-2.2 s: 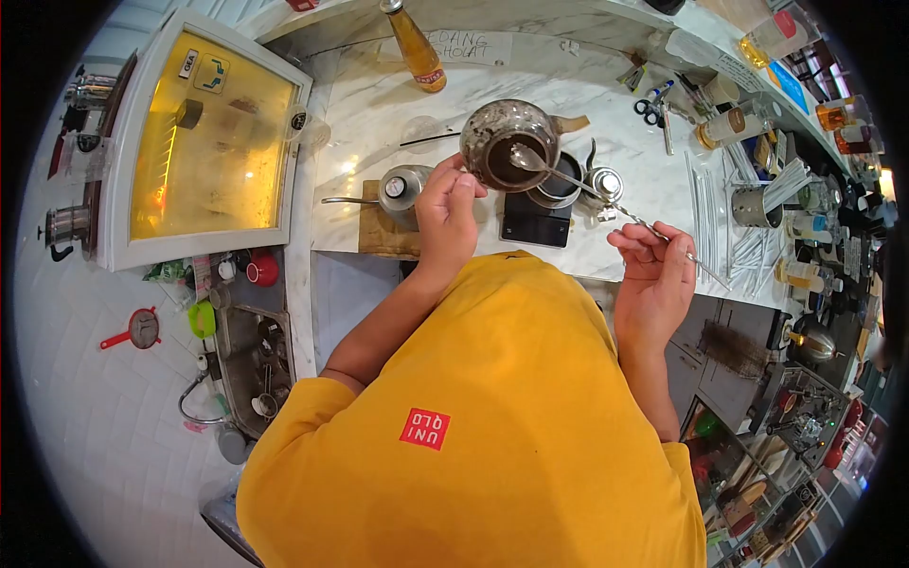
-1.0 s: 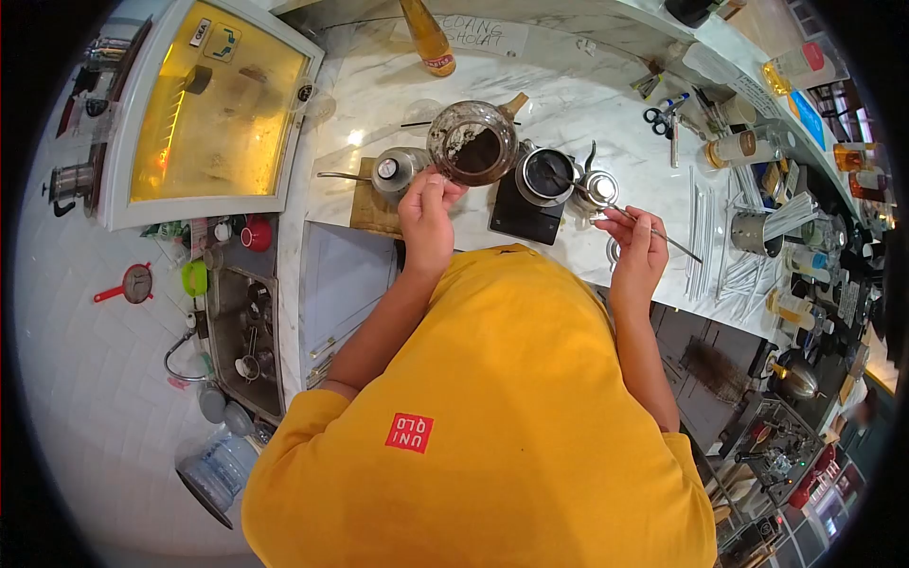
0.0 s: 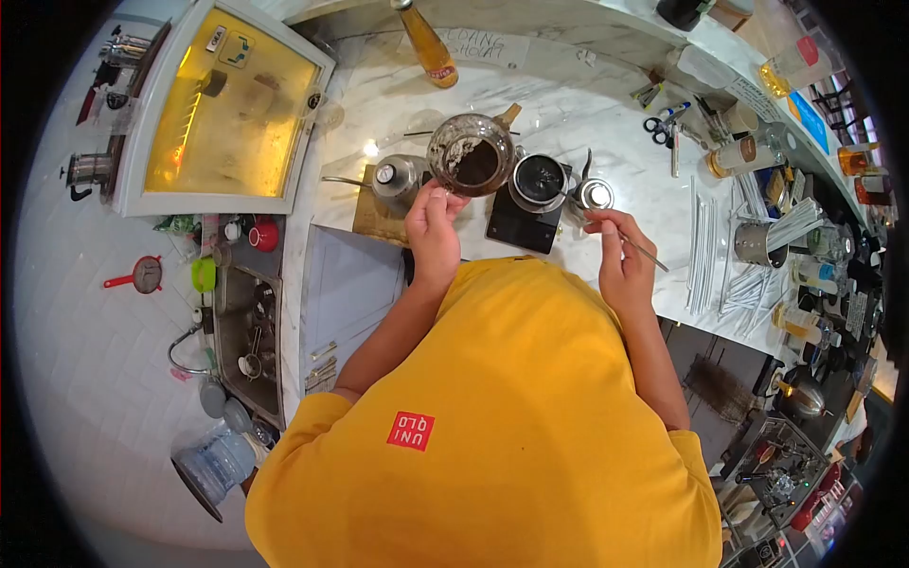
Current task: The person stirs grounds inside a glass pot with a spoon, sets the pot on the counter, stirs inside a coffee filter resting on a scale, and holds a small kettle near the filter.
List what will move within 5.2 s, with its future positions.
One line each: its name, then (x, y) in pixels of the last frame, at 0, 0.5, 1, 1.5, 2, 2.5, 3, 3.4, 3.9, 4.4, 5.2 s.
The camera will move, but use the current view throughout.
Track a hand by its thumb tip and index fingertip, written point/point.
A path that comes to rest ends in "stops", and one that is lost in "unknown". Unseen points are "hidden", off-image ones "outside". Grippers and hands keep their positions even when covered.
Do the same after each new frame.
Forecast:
glass pot with coffee grounds: (472, 153) (485, 144) (486, 138) (482, 134) (488, 140) (495, 134) (513, 132) (517, 129) (521, 131) (517, 138) (510, 151)
long metal bar spoon: (598, 220) (605, 222) (615, 220) (628, 202) (635, 211) (670, 207) (615, 198) (616, 199) (629, 211) (623, 237) (598, 260)
left hand: (436, 193)/(454, 181) (445, 179)/(465, 184) (445, 173)/(465, 184) (444, 169)/(463, 184) (450, 173)/(466, 185) (464, 166)/(482, 176) (475, 172)/(496, 181) (481, 173)/(502, 181) (487, 180)/(506, 185) (481, 192)/(500, 197) (459, 202)/(483, 212)
right hand: (606, 222)/(595, 215) (615, 227)/(602, 223) (629, 230)/(613, 224) (655, 207)/(630, 206) (665, 224)/(642, 214) (721, 236)/(698, 220) (642, 222)/(621, 193) (624, 211)/(614, 186) (635, 224)/(620, 200) (630, 253)/(623, 233) (606, 289)/(604, 264)

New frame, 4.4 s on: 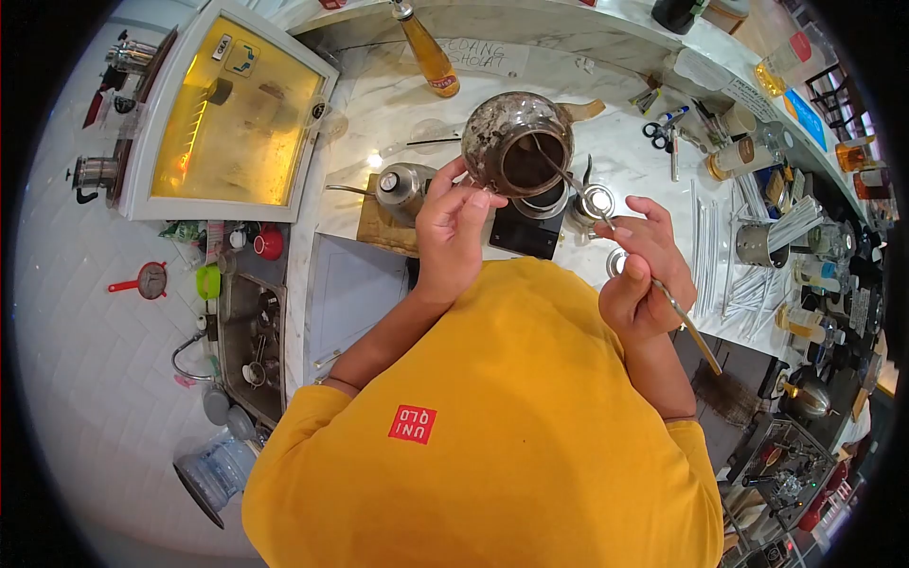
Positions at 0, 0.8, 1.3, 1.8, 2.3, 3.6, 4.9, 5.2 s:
glass pot with coffee grounds: (517, 143) (510, 156) (512, 154) (509, 153) (511, 158) (462, 145) (533, 115) (538, 123)
long metal bar spoon: (621, 234) (597, 257) (596, 256) (584, 256) (625, 208) (630, 215) (605, 225) (607, 228)
left hand: (482, 196)/(501, 201) (461, 206)/(485, 216) (462, 204)/(486, 214) (461, 201)/(484, 209) (466, 201)/(488, 212) (427, 179)/(441, 183) (514, 113)/(519, 128) (520, 120)/(523, 135)
right hand: (628, 250)/(621, 230) (605, 285)/(602, 261) (614, 293)/(604, 263) (605, 292)/(590, 264) (672, 211)/(641, 208) (662, 221)/(641, 215) (629, 232)/(611, 225) (631, 233)/(612, 226)

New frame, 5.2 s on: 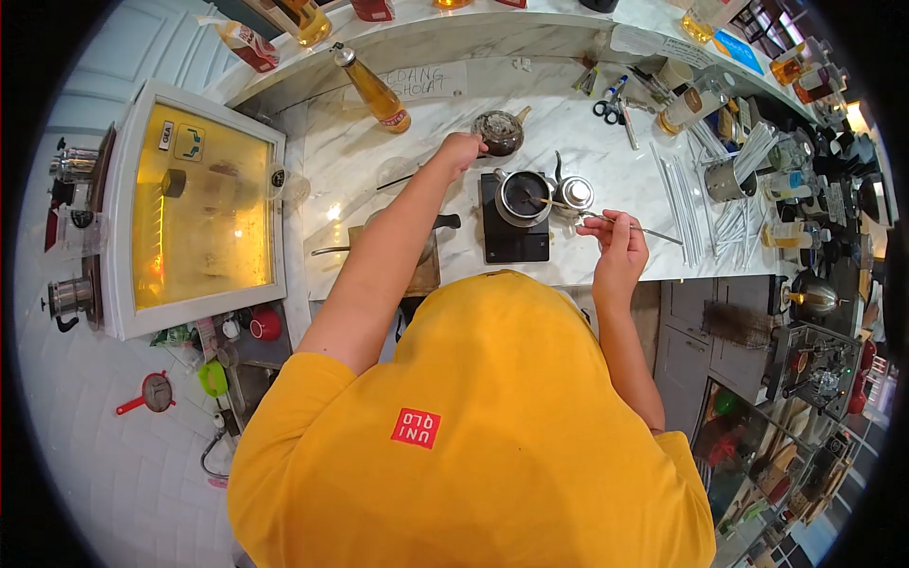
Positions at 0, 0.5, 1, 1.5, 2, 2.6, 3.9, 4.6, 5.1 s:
long metal bar spoon: (601, 217) (598, 215) (592, 215) (592, 210) (585, 218) (560, 232) (559, 230) (564, 230) (569, 235)
left hand: (480, 136)/(486, 150) (480, 142)/(471, 149) (503, 169)/(503, 162) (503, 171)/(504, 169) (498, 175)/(496, 175) (488, 181)/(492, 177) stops
right hand: (624, 215)/(604, 214) (620, 214)/(601, 212) (613, 214)/(594, 213) (612, 207)/(595, 208) (594, 216)/(584, 215) (557, 232)/(555, 228) (559, 231)/(553, 225) (568, 229)/(563, 223) (568, 239)/(565, 231)

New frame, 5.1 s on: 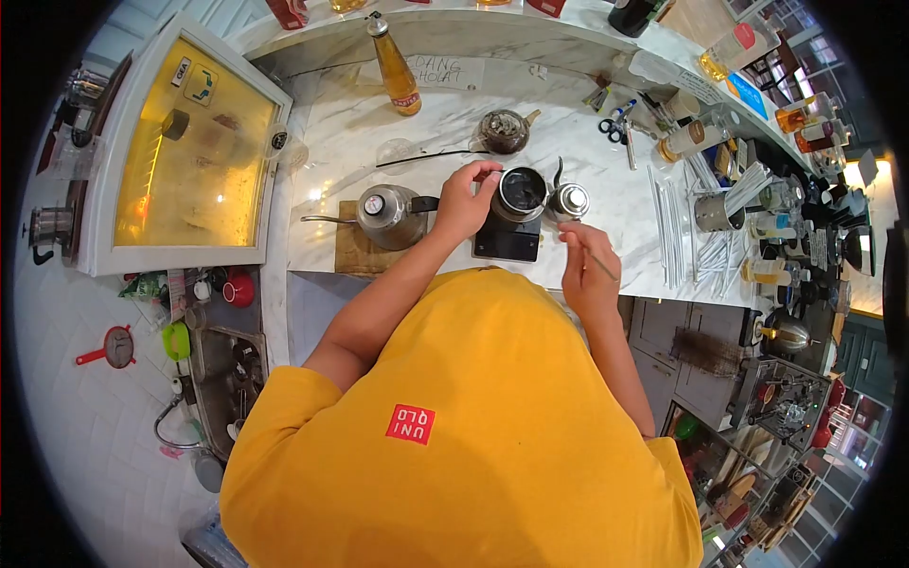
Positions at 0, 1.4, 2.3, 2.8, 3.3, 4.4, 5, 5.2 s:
long metal bar spoon: (570, 231) (566, 228) (570, 228) (573, 230) (578, 215) (581, 199) (587, 199) (581, 205)
right hand: (568, 235)/(565, 227) (568, 227)/(563, 220) (572, 225)/(568, 220) (574, 223)/(566, 216) (585, 213)/(576, 210) (584, 198)/(580, 195) (588, 196)/(584, 194) (586, 199)/(578, 199)

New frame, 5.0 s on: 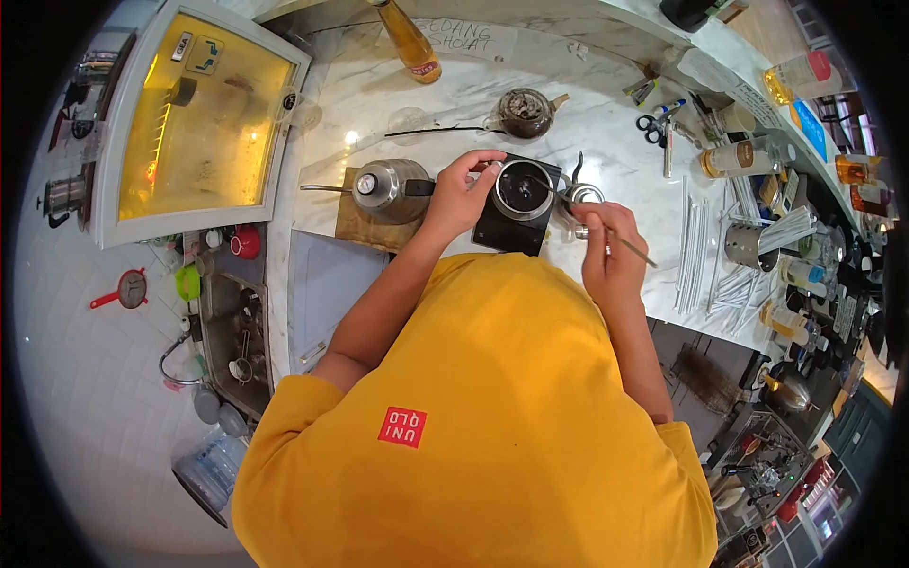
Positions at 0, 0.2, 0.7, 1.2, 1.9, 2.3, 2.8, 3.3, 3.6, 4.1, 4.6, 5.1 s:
long metal bar spoon: (589, 217) (580, 223) (621, 212) (631, 144) (577, 120) stops
small steel gooseneck kettle: (582, 200) (582, 200) (582, 200) (582, 200) (582, 200) (582, 200) (583, 202) (591, 231) (585, 268) (567, 266) (558, 256) (561, 261)
left hand: (497, 169)/(503, 158) (498, 169)/(504, 157) (480, 187)/(475, 161) (469, 199)/(465, 175) (469, 196)/(472, 182) (472, 207)/(476, 190) (470, 236)/(475, 220) (452, 236)/(461, 218) (470, 227)/(469, 189) (496, 223)/(497, 157) (491, 226)/(503, 158) (490, 227)/(503, 156)
right hand: (587, 217)/(582, 214) (583, 221)/(574, 218) (644, 217)/(622, 216) (671, 144)/(648, 143) (584, 114)/(578, 118) (606, 186)/(608, 182) (593, 215)/(576, 231) (608, 241)/(593, 252) (616, 279)/(596, 292) (595, 277)/(580, 304) (584, 264)/(574, 285) (587, 271)/(580, 299)

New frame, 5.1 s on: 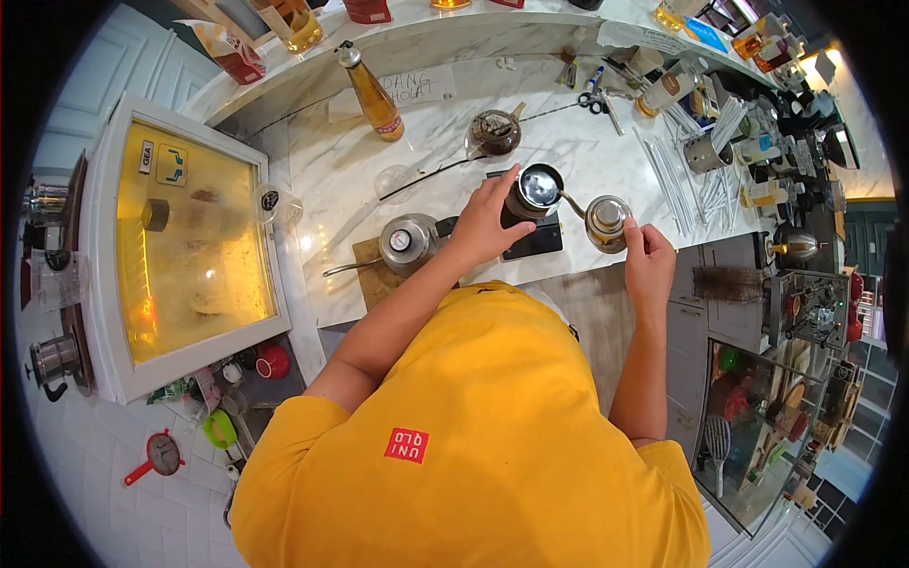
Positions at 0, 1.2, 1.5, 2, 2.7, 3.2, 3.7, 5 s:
right hand: (629, 221)/(631, 247) (636, 217)/(631, 243) (635, 218)/(628, 243) (636, 210)/(626, 234) (630, 212)/(629, 236) (644, 209)/(632, 230) (630, 210)/(628, 235) (632, 199)/(624, 222)

